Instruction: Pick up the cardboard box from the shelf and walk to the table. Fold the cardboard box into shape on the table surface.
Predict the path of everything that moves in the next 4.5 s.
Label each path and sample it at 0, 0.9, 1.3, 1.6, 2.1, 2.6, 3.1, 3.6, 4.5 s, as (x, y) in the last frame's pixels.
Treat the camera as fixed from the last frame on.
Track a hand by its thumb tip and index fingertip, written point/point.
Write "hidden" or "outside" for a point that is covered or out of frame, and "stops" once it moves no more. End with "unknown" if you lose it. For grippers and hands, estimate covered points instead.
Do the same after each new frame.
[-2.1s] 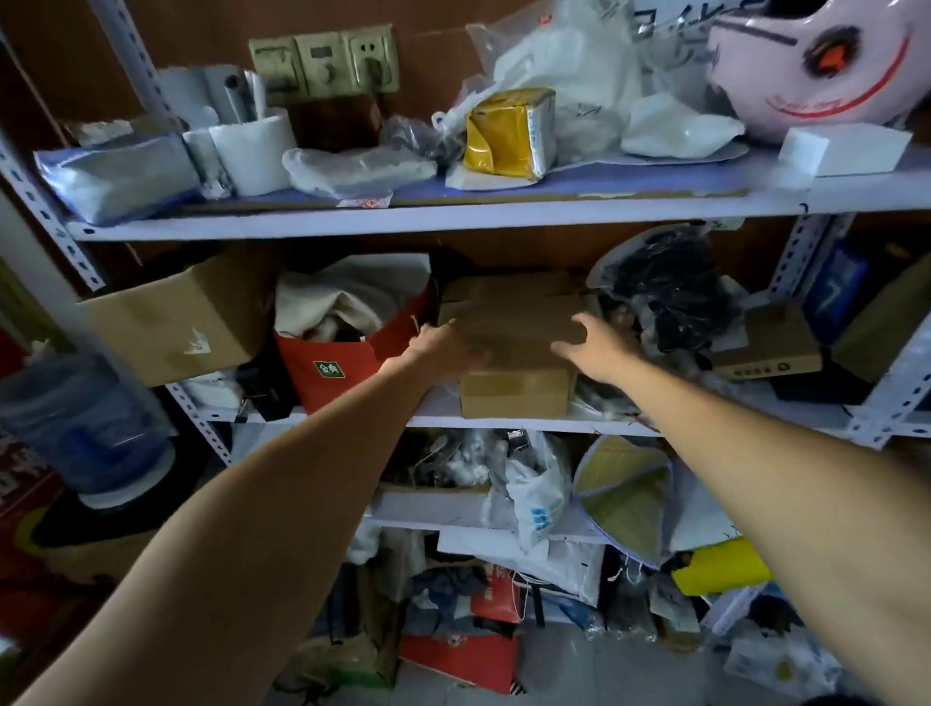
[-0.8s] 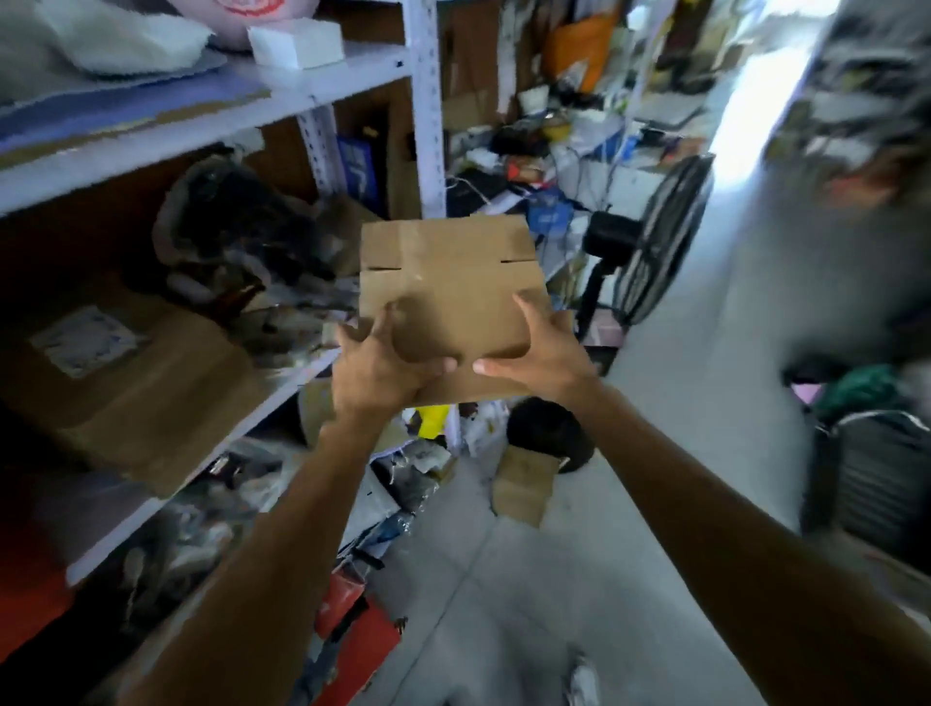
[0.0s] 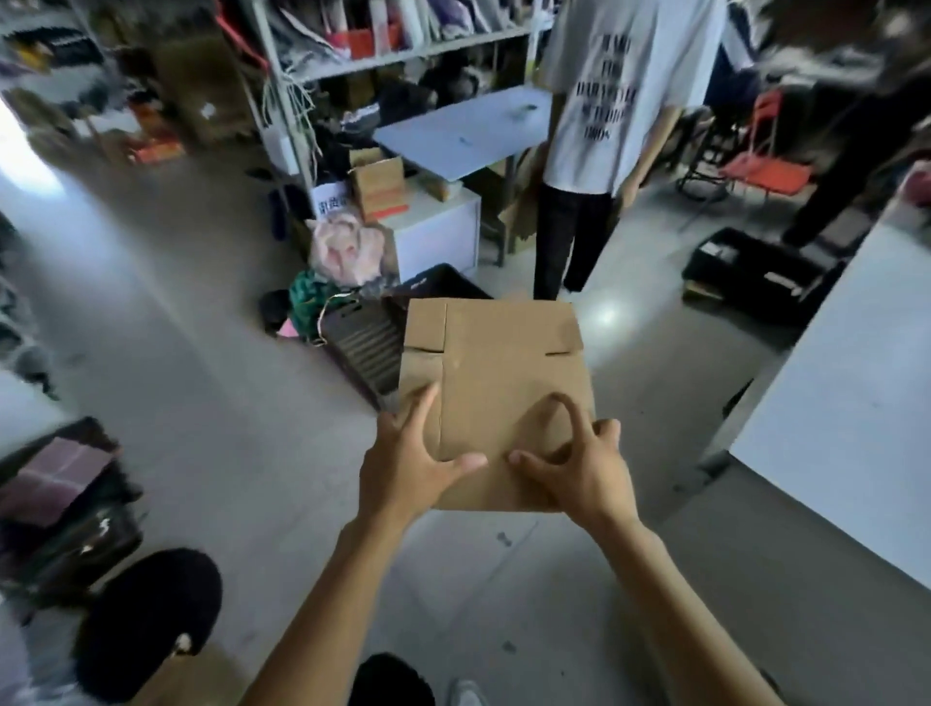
small brown cardboard box: (495, 400) (653, 317) (719, 262) (739, 235) (797, 192) (888, 183) outside outside outside
left hand: (484, 456)/(434, 381) (632, 331)/(622, 283) (700, 275)/(685, 237) (720, 239)/(709, 212) (775, 190)/(770, 172) (868, 178)/(869, 163) outside outside outside
right hand: (510, 452)/(552, 399) (650, 339)/(702, 332) (717, 278)/(763, 272) (737, 244)/(783, 244) (793, 199)/(834, 202) (882, 185)/(924, 200) outside outside outside

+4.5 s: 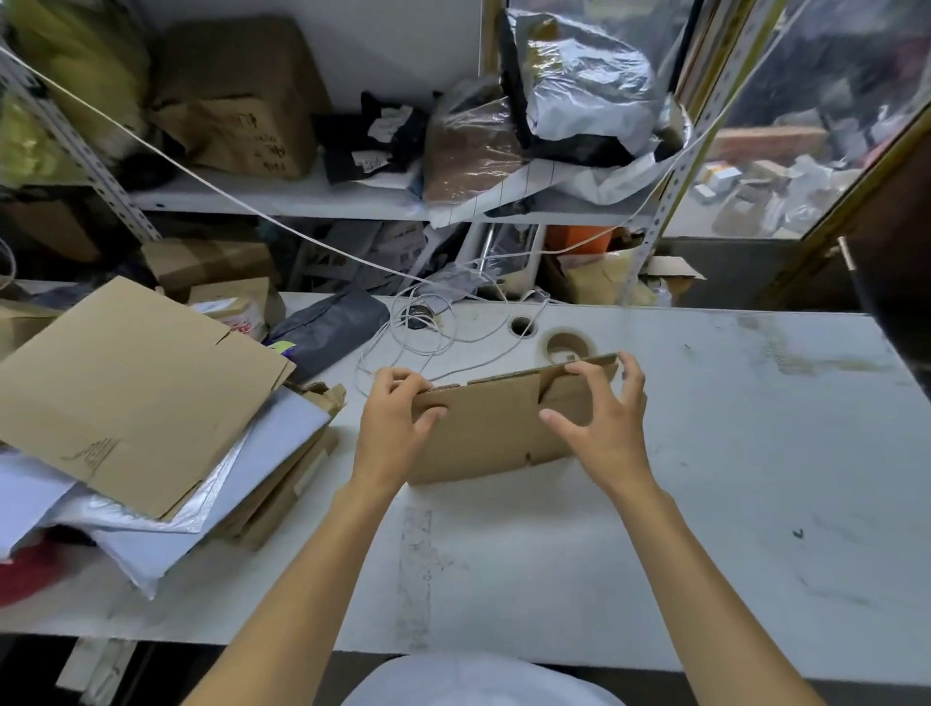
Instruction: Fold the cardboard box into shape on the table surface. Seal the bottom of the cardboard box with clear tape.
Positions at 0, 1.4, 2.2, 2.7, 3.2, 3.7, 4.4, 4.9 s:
small brown cardboard box: (502, 422) (543, 427) (547, 429) (539, 426) (551, 413) (553, 400) (547, 406) (546, 428)
roll of clear tape: (564, 348) (564, 348) (564, 348) (564, 348) (564, 348) (564, 357) (572, 301) (577, 353)
left hand: (438, 409)/(428, 395) (509, 435)/(480, 358) (501, 410)/(501, 416) (495, 416)/(483, 363) (520, 416)/(509, 391) stops
right hand: (543, 412)/(560, 377) (565, 441)/(581, 361) (591, 410)/(578, 403) (587, 410)/(604, 353) (579, 416)/(578, 388) (619, 358)/(587, 347) (591, 338)/(581, 318) (588, 389)/(594, 384)

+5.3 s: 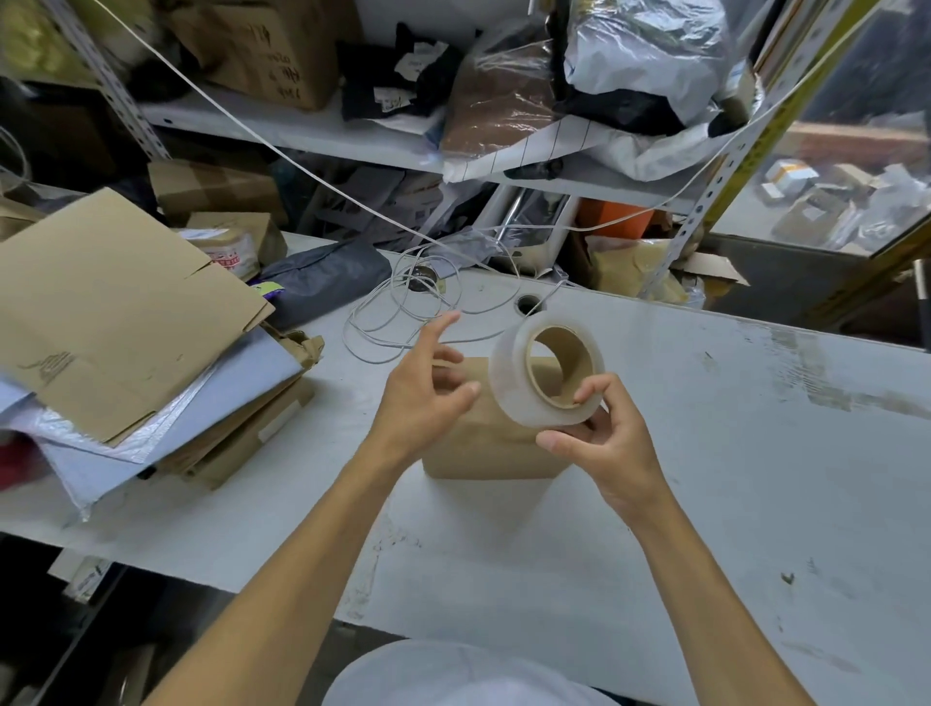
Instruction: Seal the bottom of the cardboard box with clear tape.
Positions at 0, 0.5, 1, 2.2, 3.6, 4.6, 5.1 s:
roll of clear tape: (547, 370) (529, 385) (526, 388) (523, 382) (510, 367) (527, 362) (542, 328)
left hand: (478, 384)/(465, 317) (471, 376)/(466, 373) (471, 377)/(471, 368) (457, 352)/(459, 367) (463, 372)/(448, 357) (487, 385)/(473, 364) (498, 363)/(489, 370)
right hand: (536, 446)/(576, 409) (534, 451)/(560, 412) (540, 450)/(555, 408) (546, 419)/(566, 338) (520, 393)/(518, 326) (531, 372)/(530, 342) (531, 346)/(564, 317)

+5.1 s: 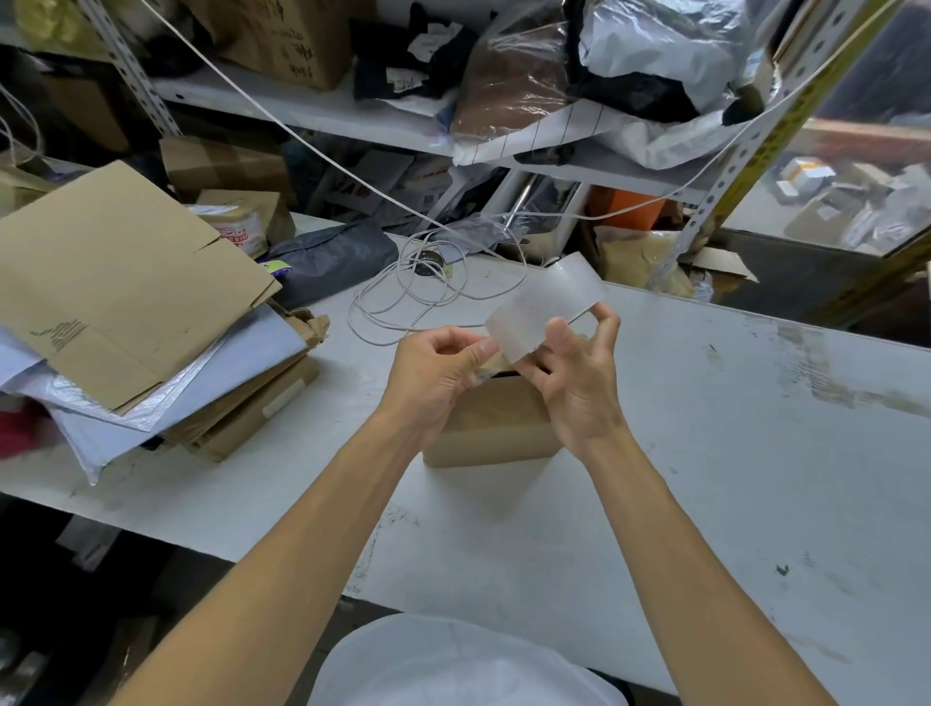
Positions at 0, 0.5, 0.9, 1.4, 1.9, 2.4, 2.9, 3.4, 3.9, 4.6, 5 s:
small brown cardboard box: (492, 419) (492, 419) (492, 419) (492, 419) (492, 419) (492, 419) (492, 419) (492, 419) (492, 419) (504, 427) (521, 423)
roll of clear tape: (545, 309) (552, 312) (542, 324) (545, 337) (543, 335) (543, 343) (552, 362) (546, 369) (546, 370) (548, 367) (554, 369)
left hand: (500, 341)/(492, 348) (430, 360)/(431, 365) (417, 373)/(415, 377) (418, 377)/(416, 378) (418, 379)/(415, 380) (434, 409)/(426, 412) (434, 417)/(432, 422) (444, 439)/(439, 439) (459, 430)/(438, 430) (507, 477)/(451, 359) (513, 480)/(475, 368)
right hand: (533, 323)/(568, 299) (497, 355)/(606, 278) (490, 362)/(589, 294) (486, 374)/(598, 305) (489, 368)/(592, 309) (493, 370)/(593, 317) (499, 394)/(600, 338) (503, 405)/(594, 345) (502, 401)/(596, 345) (502, 398)/(599, 343) (506, 414)/(600, 333)

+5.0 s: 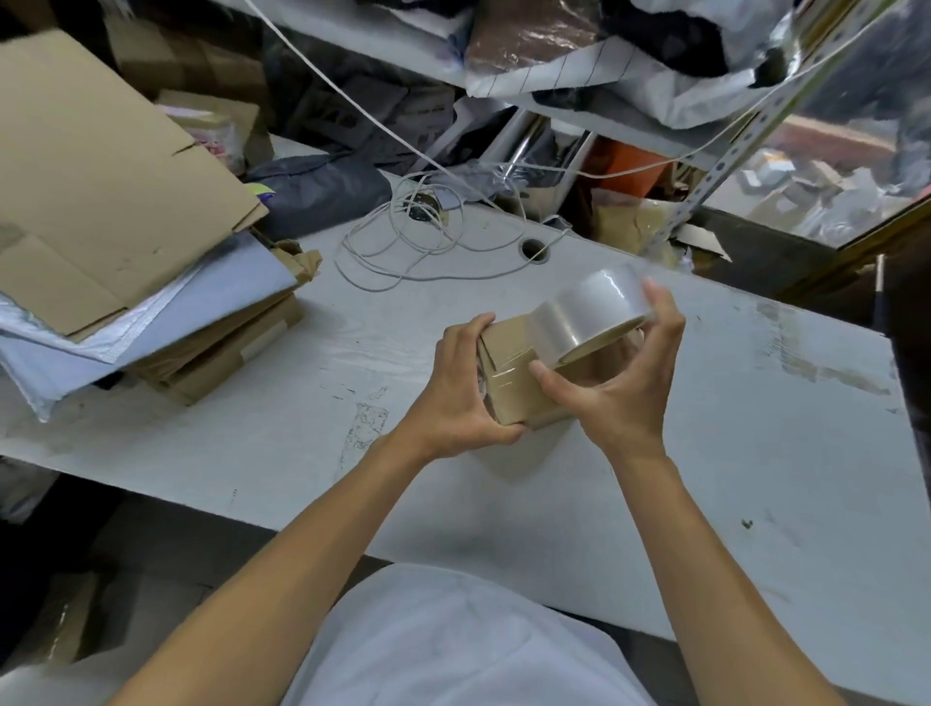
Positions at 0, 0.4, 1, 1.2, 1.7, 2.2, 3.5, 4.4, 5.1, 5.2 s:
small brown cardboard box: (535, 376) (538, 374) (555, 372) (555, 373) (555, 366) stops
roll of clear tape: (589, 317) (609, 304) (621, 307) (625, 293) (659, 306) (651, 305) (636, 323) (642, 306) (653, 326) (654, 327)
left hand: (527, 432)/(492, 315) (522, 430)/(495, 321) (528, 432)/(502, 323) (534, 427)/(510, 318) (512, 429)/(492, 319) (522, 429)/(485, 309) (499, 417)/(504, 296) (495, 411)/(510, 296) (506, 414)/(506, 295) (520, 415)/(507, 297)
right hand: (536, 361)/(639, 283) (551, 355)/(645, 268) (639, 295)/(647, 275) (634, 298)/(626, 278) (669, 306)/(655, 297) (665, 325)/(651, 295) (662, 331)/(645, 326) (662, 349)/(649, 299) (687, 361)/(659, 328) (685, 362)/(659, 326)

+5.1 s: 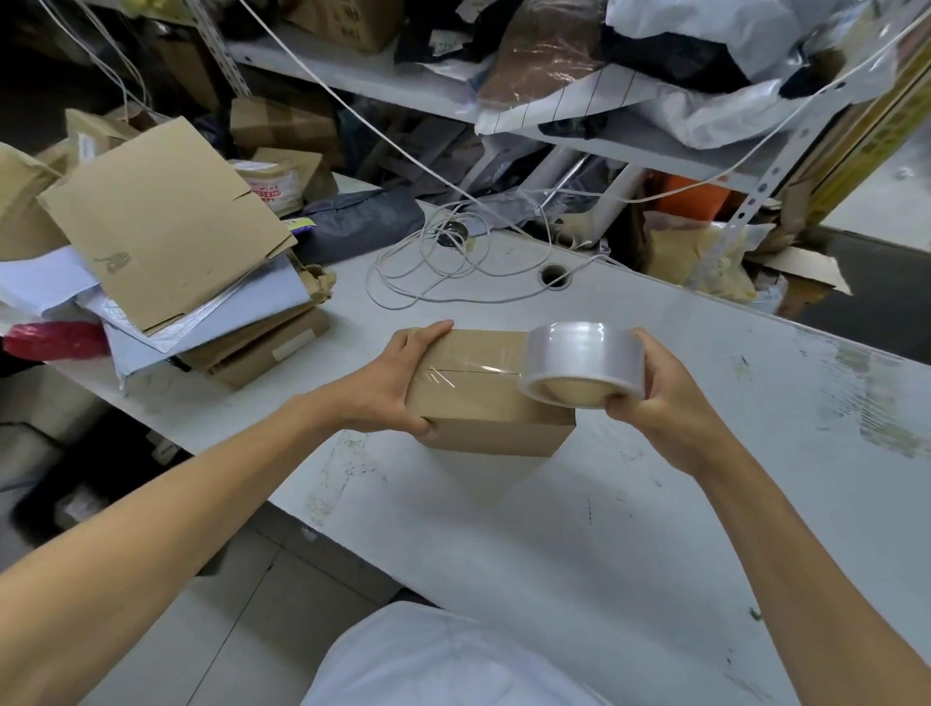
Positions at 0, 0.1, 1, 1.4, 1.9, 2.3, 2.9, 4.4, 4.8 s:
small brown cardboard box: (487, 392) (490, 392) (498, 391) (501, 390) (483, 391) (485, 392) (489, 392) (401, 371) (397, 373)
roll of clear tape: (582, 364) (582, 366) (634, 361) (647, 365) (646, 370) (661, 381) (640, 404) (509, 407) (509, 407)
small white cutter: hidden hidden hidden hidden hidden hidden hidden (621, 377) (520, 412)
left hand: (434, 433)/(451, 321) (447, 436)/(452, 324) (484, 434)/(478, 317) (493, 433)/(494, 329) (574, 424)/(532, 328) (580, 443)/(549, 315) (568, 442)/(548, 337) (469, 430)/(470, 331) (467, 431)/(471, 333)
right hand: (607, 405)/(597, 367) (604, 405)/(596, 365) (662, 399)/(650, 359) (660, 402)/(649, 365) (657, 409)/(653, 374) (663, 419)/(653, 377) (628, 431)/(630, 402) (627, 369)/(620, 371) (521, 394)/(524, 407)

